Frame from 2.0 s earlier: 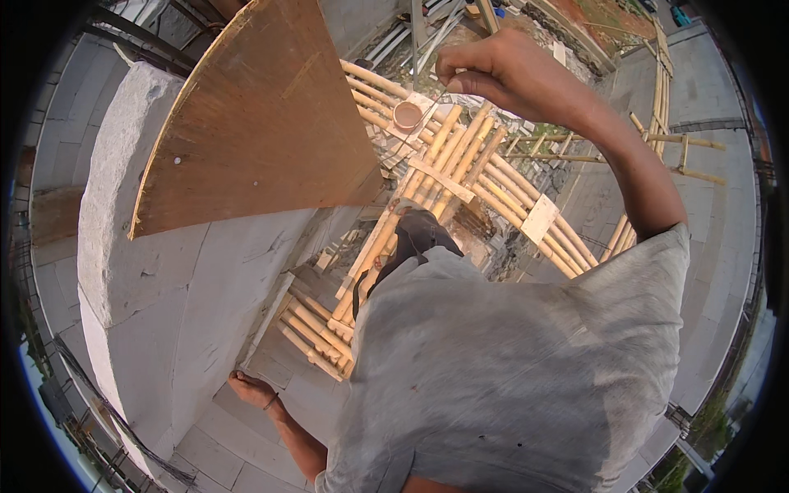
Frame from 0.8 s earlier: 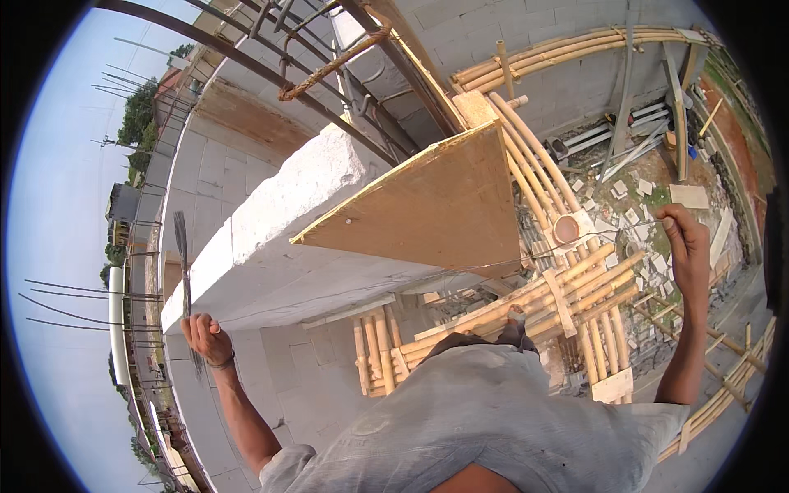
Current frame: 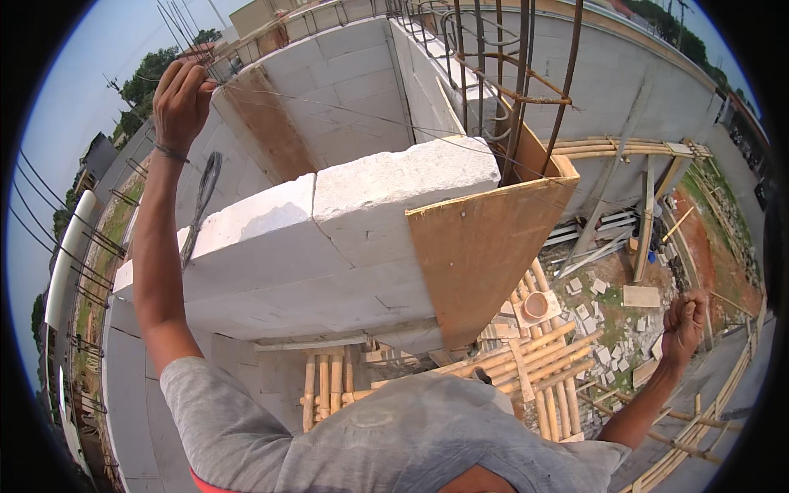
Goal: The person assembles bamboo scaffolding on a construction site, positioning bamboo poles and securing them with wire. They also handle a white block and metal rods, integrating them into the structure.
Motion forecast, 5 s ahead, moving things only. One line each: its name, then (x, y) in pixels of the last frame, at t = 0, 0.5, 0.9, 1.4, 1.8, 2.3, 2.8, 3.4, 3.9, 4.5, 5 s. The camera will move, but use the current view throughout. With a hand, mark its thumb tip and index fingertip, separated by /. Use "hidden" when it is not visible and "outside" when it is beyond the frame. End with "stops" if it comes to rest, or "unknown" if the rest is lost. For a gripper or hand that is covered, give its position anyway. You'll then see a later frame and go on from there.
thin tie wire strand: (425, 132) (489, 158) (425, 275) (499, 186) (577, 260) (666, 122) (527, 85) (484, 69) (535, 95) hidden hidden
left hand: (212, 69)/(200, 76) (261, 63)/(255, 72) (265, 58)/(245, 56) (381, 100)/(328, 75) (577, 245)/(564, 215) (437, 77)/(421, 45) (411, 85)/(407, 80) (403, 85)/(408, 71) (403, 87)/(406, 82) (353, 116)/(350, 115) (403, 113)/(400, 116)
right hand: (681, 306)/(674, 314) (592, 363)/(582, 368) (601, 404)/(593, 405) (596, 353)/(593, 350) (598, 298)/(587, 283) (690, 221)/(689, 208) (573, 104)/(567, 100) (521, 75)/(514, 74) (479, 76)/(473, 74) (480, 84)/(481, 84) (472, 101)/(472, 103)

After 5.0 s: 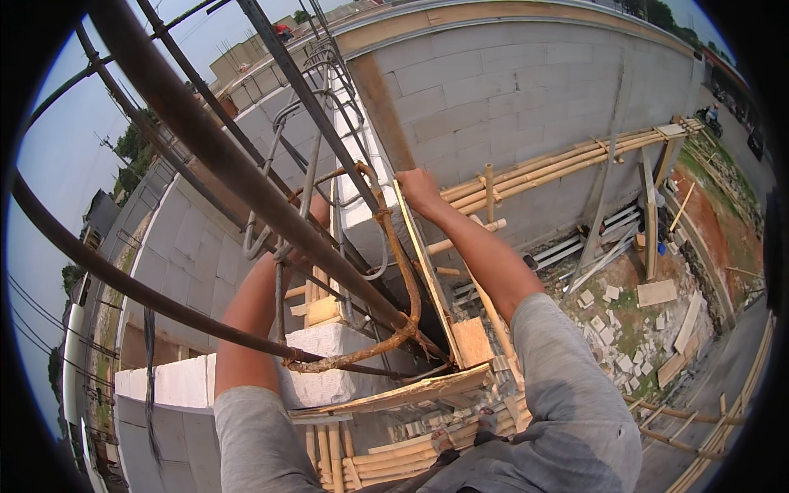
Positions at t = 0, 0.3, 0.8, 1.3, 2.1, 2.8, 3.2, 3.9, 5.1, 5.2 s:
folded bundle of dark tie wire: (150, 376) (150, 376) (139, 372) (144, 363) (327, 450) (470, 427) (517, 421) (519, 431) (518, 418) (519, 418)
left hand: (322, 212)/(321, 214) (316, 208)/(317, 209) (144, 353)/(141, 349) (150, 373)/(140, 365) (331, 465)/(326, 450) (482, 452)/(483, 443) (534, 445)/(539, 434) (534, 451)/(541, 442) (532, 445)/(537, 435) (531, 445)/(536, 435)
right hand: (398, 179)/(400, 180) (399, 183)/(405, 181) (600, 313)/(585, 286) (163, 393)/(161, 368) (387, 462)/(391, 465) (550, 451)/(555, 455) (593, 460)/(584, 460) (599, 463)/(605, 462) (605, 447)/(606, 451) (606, 447)/(607, 450)

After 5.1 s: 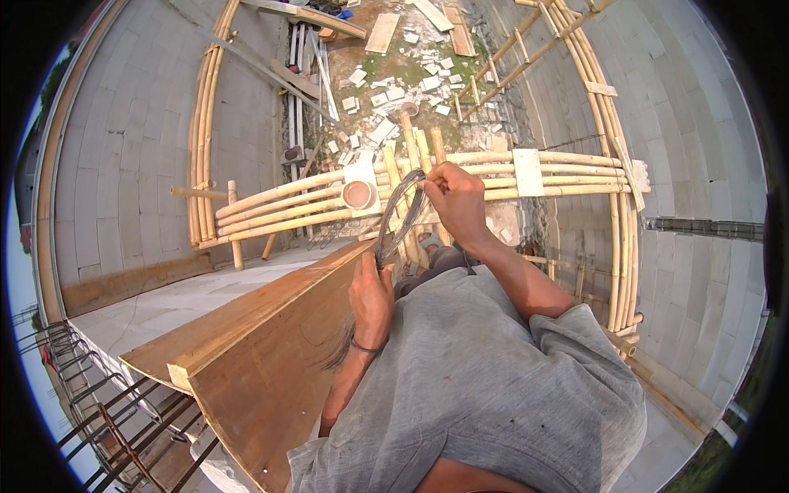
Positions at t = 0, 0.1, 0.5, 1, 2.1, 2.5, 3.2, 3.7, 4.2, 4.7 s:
folded bundle of dark tie wire: (382, 249) (383, 248) (380, 250) (381, 249) (399, 188) (399, 188) hidden hidden hidden hidden
thin tie wire strand: hidden hidden hidden hidden (534, 99) (370, 205) (260, 176) (104, 205) (114, 224) (90, 243)
left hand: (387, 269)/(376, 261) (387, 269)/(375, 262) (385, 268)/(372, 263) (386, 262)/(373, 256) (435, 226)/(424, 210) (354, 193)/(371, 191) (230, 181)/(234, 181) (101, 199)/(107, 192) (100, 232)/(103, 227) (111, 230)/(113, 226)
right hand: (424, 182)/(432, 180) (423, 181)/(431, 179) (415, 183)/(421, 180) (413, 192)/(421, 200) (603, 94)/(603, 117) (382, 219)/(385, 208) (287, 175)/(284, 173) (215, 162)/(221, 165) (125, 205)/(128, 207) (92, 233)/(95, 238)

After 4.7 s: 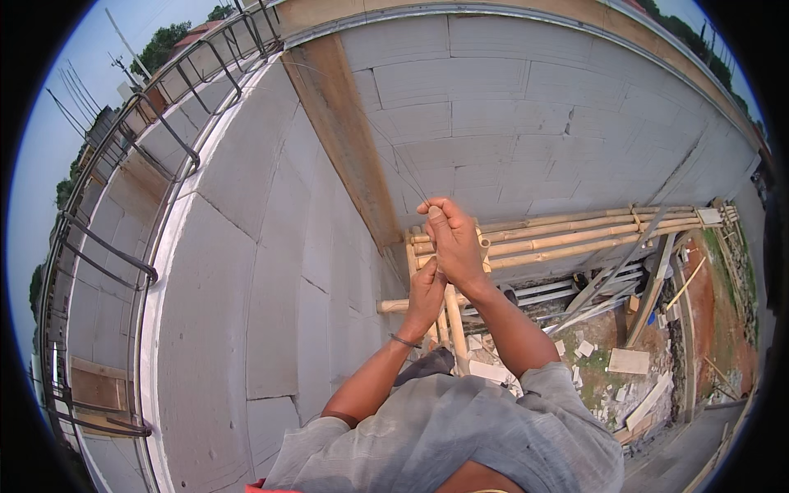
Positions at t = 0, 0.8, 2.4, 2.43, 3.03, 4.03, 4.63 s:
thin tie wire strand: (411, 182) (278, 142) (265, 157) (267, 154) (298, 144) (291, 202) (314, 207)
left hand: (435, 258)/(444, 249) (285, 140)/(290, 136) (285, 186)/(291, 185) (287, 182)/(292, 182) (310, 157)/(313, 158) (292, 215)/(304, 215) (317, 213)/(324, 213)
right hand: (433, 211)/(421, 215) (331, 171)/(327, 176) (243, 61)/(242, 62) (246, 60)/(245, 60) (284, 127)/(288, 134) (290, 188)/(287, 184) (311, 201)/(308, 199)

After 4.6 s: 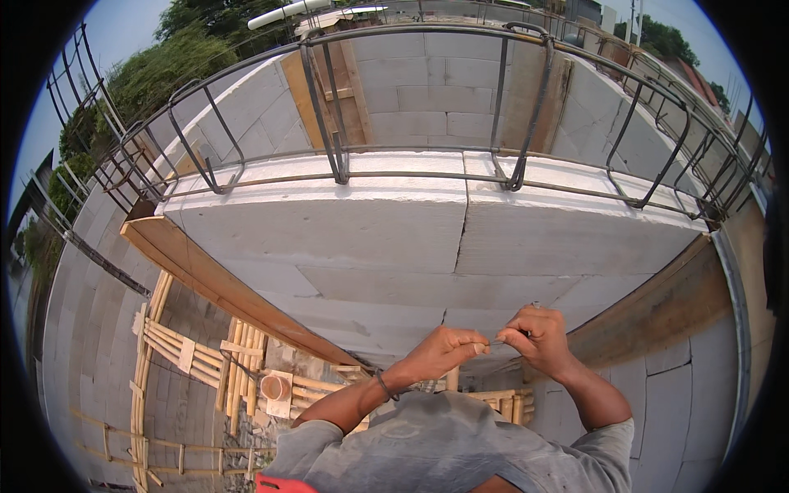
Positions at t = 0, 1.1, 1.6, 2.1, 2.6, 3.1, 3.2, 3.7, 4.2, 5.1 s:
thin tie wire strand: (493, 341) (489, 339) (485, 335) (486, 342) (499, 313) (500, 338) (487, 338) (471, 380) (465, 386) (461, 375)
left hand: (484, 347)/(489, 350) (480, 341)/(483, 344) (473, 336)/(479, 347) (469, 344)/(478, 356) (477, 322)/(481, 333) (382, 270)/(377, 253) (407, 310)/(378, 282) (453, 372)/(444, 374) (448, 383)/(433, 386) (439, 375)/(439, 379)
right hand: (497, 340)/(505, 333) (495, 345)/(504, 336) (496, 338)/(507, 330) (500, 336)/(504, 334) (502, 337)/(515, 307) (528, 350)/(522, 351) (526, 352)/(523, 351) (498, 389)/(495, 390) (484, 390)/(486, 392) (490, 382)/(485, 369)

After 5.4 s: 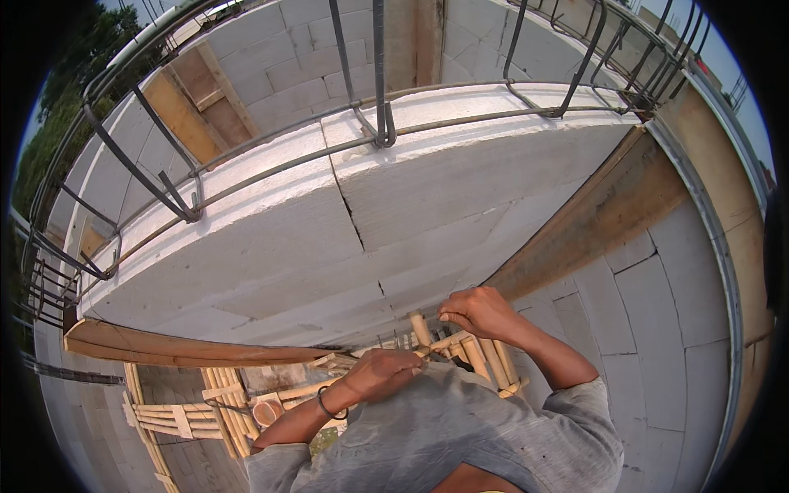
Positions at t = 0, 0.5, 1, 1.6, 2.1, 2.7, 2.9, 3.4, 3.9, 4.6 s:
thin tie wire strand: (430, 335) (415, 344) (414, 350) (424, 332) (416, 333) (433, 324) (436, 329) (438, 331) (422, 332) (443, 328)
left hand: (412, 369)/(417, 366) (395, 352)/(395, 351) (397, 359)/(403, 350) (393, 359)/(390, 360) (408, 344)/(408, 342) (417, 329)/(417, 334) (427, 352)/(421, 356) (414, 350)/(410, 353) (404, 347)/(407, 344) (424, 355)/(428, 355)
right hand: (444, 322)/(440, 312) (433, 342)/(425, 329) (431, 352)/(427, 344) (445, 321)/(439, 316) (435, 331)/(431, 327) (457, 328)/(451, 320) (469, 321)/(458, 319) (456, 324)/(451, 321) (448, 324)/(440, 320) (471, 301)/(469, 298)

